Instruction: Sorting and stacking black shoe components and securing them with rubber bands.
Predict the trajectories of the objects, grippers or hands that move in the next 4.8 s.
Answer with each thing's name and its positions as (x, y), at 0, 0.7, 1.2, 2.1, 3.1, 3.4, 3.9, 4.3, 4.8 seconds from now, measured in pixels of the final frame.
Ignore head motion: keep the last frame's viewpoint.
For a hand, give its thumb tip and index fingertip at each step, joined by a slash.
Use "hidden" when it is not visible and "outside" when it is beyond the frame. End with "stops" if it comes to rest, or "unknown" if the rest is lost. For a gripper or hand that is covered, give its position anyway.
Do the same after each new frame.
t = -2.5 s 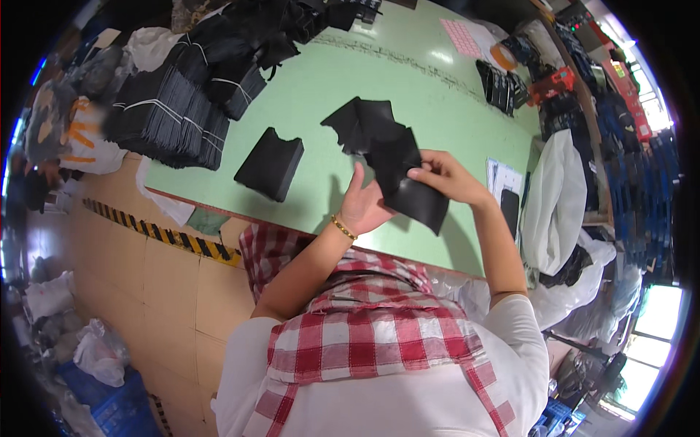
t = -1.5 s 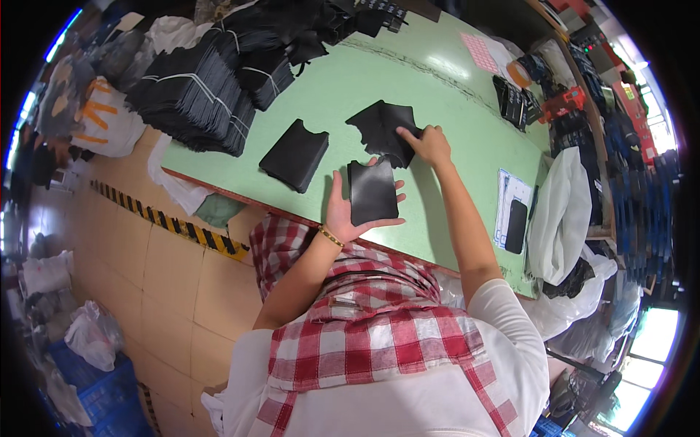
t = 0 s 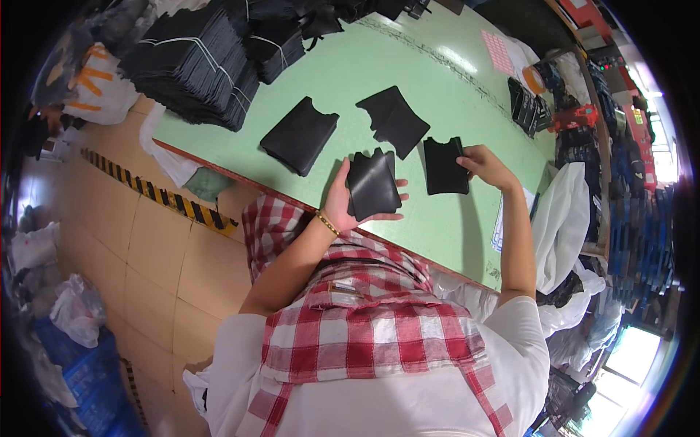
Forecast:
small bunch of black leather pieces: (373, 185) (370, 182) (373, 186) (368, 184) (371, 183) (372, 181) (372, 193) (378, 206) (401, 184)
notched black leather piece: (445, 166) (440, 151) hidden hidden hidden hidden hidden hidden hidden
notched black leather piece: (400, 126) (400, 126) (396, 133) (395, 175) hidden hidden hidden hidden hidden
notched black leather piece: (377, 106) (377, 106) (377, 106) (377, 106) (396, 125) (447, 121) hidden hidden hidden
left hand: (341, 154)/(392, 162) (332, 154)/(389, 160) (336, 156)/(390, 161) (333, 155)/(386, 158) (344, 160)/(391, 161) (342, 154)/(388, 155) (345, 162)/(397, 172) (371, 173)/(403, 197) (387, 190)/(387, 179)
right hand: (455, 160)/(459, 168) (449, 145)/(457, 160) (394, 133)/(382, 120) (411, 159)/(423, 164) (401, 121)/(397, 103) (457, 122)/(462, 122) (410, 170)/(415, 149) (391, 194)/(388, 176) (411, 193)/(414, 184)

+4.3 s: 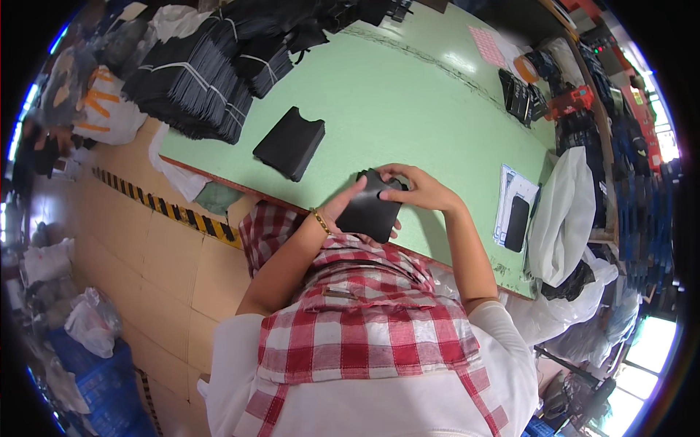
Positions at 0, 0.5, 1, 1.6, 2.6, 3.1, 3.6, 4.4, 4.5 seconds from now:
small bunch of black leather pieces: (371, 206) (394, 183) (391, 191) (324, 155) hidden hidden hidden hidden hidden
left hand: (360, 174)/(396, 196) (380, 190)/(379, 180) (382, 195)/(381, 180) (319, 171)/(304, 155) (259, 163)/(233, 145) (297, 155)/(275, 92) (290, 154)/(267, 93) (274, 108)/(257, 120) (274, 109)/(256, 121)
right hand: (382, 194)/(380, 176) (403, 192)/(406, 182) (414, 179)/(413, 166) (351, 139)/(349, 132) (325, 117)/(331, 98) (298, 231)/(296, 224) (296, 244)/(293, 238) stops

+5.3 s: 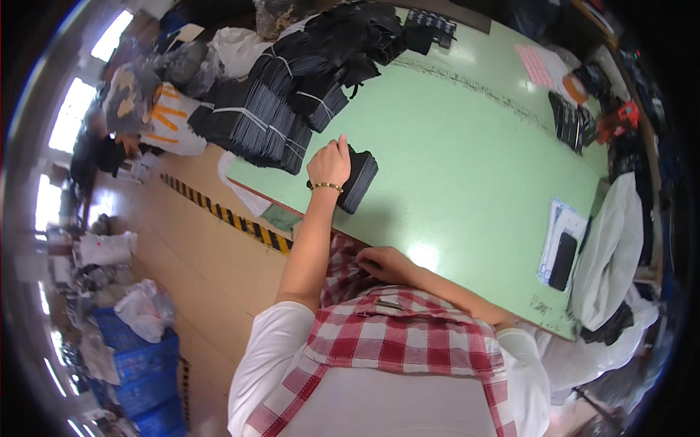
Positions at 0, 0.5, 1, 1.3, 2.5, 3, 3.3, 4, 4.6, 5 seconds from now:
left hand: (341, 137)/(336, 155) (348, 140)/(344, 156) (343, 137)/(334, 144) (346, 137)/(337, 141) (349, 140)/(338, 143) (351, 140)/(341, 144) (353, 140)/(343, 152) (338, 140)/(323, 128) (348, 174)/(332, 156) (345, 169)/(336, 160)
right hand: (362, 269)/(359, 264) (368, 270)/(366, 264) (444, 237)/(437, 227) (459, 247)/(448, 232) (460, 272)/(443, 253) (473, 266)/(463, 248) (504, 304)/(508, 302) (376, 252)/(389, 253) (379, 262)/(389, 262) (381, 260)/(391, 261)

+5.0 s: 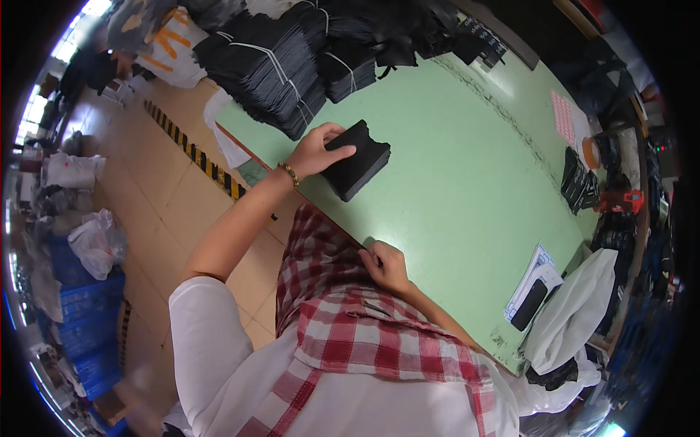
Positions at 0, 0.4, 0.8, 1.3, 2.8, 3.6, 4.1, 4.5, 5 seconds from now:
left hand: (354, 149)/(344, 136) (356, 157)/(351, 133) (360, 184)/(353, 143) (359, 183)/(346, 138) (373, 137)/(360, 117) (385, 140)/(370, 117) (387, 141)/(377, 138) (374, 140)/(363, 137) (374, 137)/(365, 130)
right hand: (361, 254)/(372, 258) (367, 259)/(375, 262) (370, 267)/(377, 268) (372, 271)/(378, 267) (351, 237)/(360, 238) (373, 240)/(376, 247) (376, 239)/(380, 248) (363, 239)/(365, 243) (362, 238)/(365, 241)

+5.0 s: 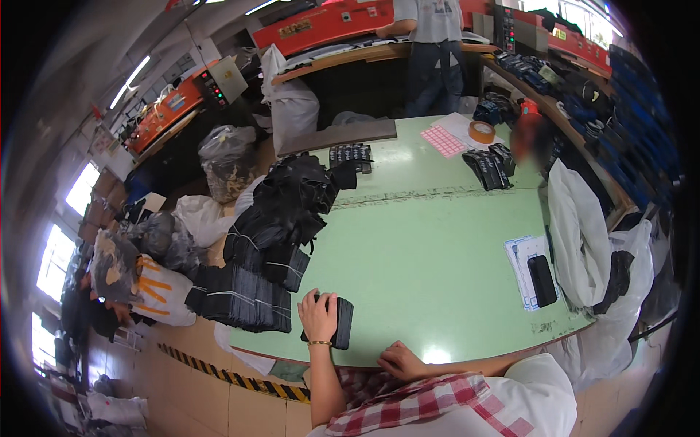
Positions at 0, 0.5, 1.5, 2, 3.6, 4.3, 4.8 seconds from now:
small bunch of black leather pieces: hidden hidden (418, 240) (424, 260) (392, 331) (387, 335) (395, 330)
few notched black leather pieces: hidden hidden hidden hidden (438, 264) (407, 318) (455, 277)
left hand: (334, 297)/(327, 296) (327, 306)/(318, 288) (417, 347)/(411, 332) (381, 315)/(393, 303) (367, 324)/(395, 308) (358, 326)/(389, 308) (364, 325)/(394, 305)
right hand: (379, 364)/(383, 364) (382, 366)/(384, 367) (420, 244)/(436, 223) (433, 269)/(427, 257) (449, 256)/(453, 254) (410, 305)/(414, 305) (453, 276)/(457, 276)

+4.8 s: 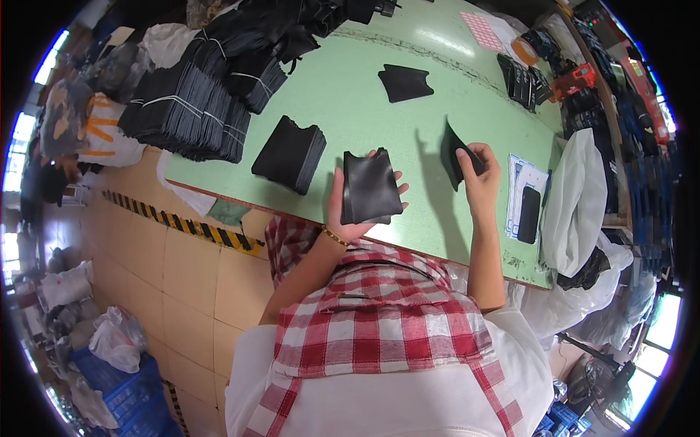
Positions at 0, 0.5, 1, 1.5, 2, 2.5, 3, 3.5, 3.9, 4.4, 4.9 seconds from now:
thick stack of black shoe pieces: (289, 154) (289, 154) (289, 154) (289, 154) (289, 154) (289, 154) (289, 154) (289, 156) (289, 156) (300, 170) (402, 166)
small bunch of black leather pieces: (370, 187) (381, 203) (398, 181) (373, 178) (288, 143) hidden hidden hidden hidden hidden hidden
left hand: (335, 168)/(377, 156) (361, 183)/(395, 184) (383, 192)/(383, 181) (363, 186)/(353, 170) (311, 168)/(249, 135) (319, 158)/(268, 121) (316, 161)/(273, 121) (296, 146)/(251, 131) (293, 154)/(260, 143) (303, 174)/(254, 162) (382, 189)/(338, 134)
right hand: (458, 154)/(461, 156) (404, 189)/(416, 163) (405, 188)/(405, 180) (390, 173)/(390, 163) (302, 136)/(307, 116) (296, 138)/(314, 125) (291, 138)/(314, 129) (291, 130)/(317, 122) (298, 143)/(312, 146) (317, 167)/(314, 141) (404, 187)/(406, 139)

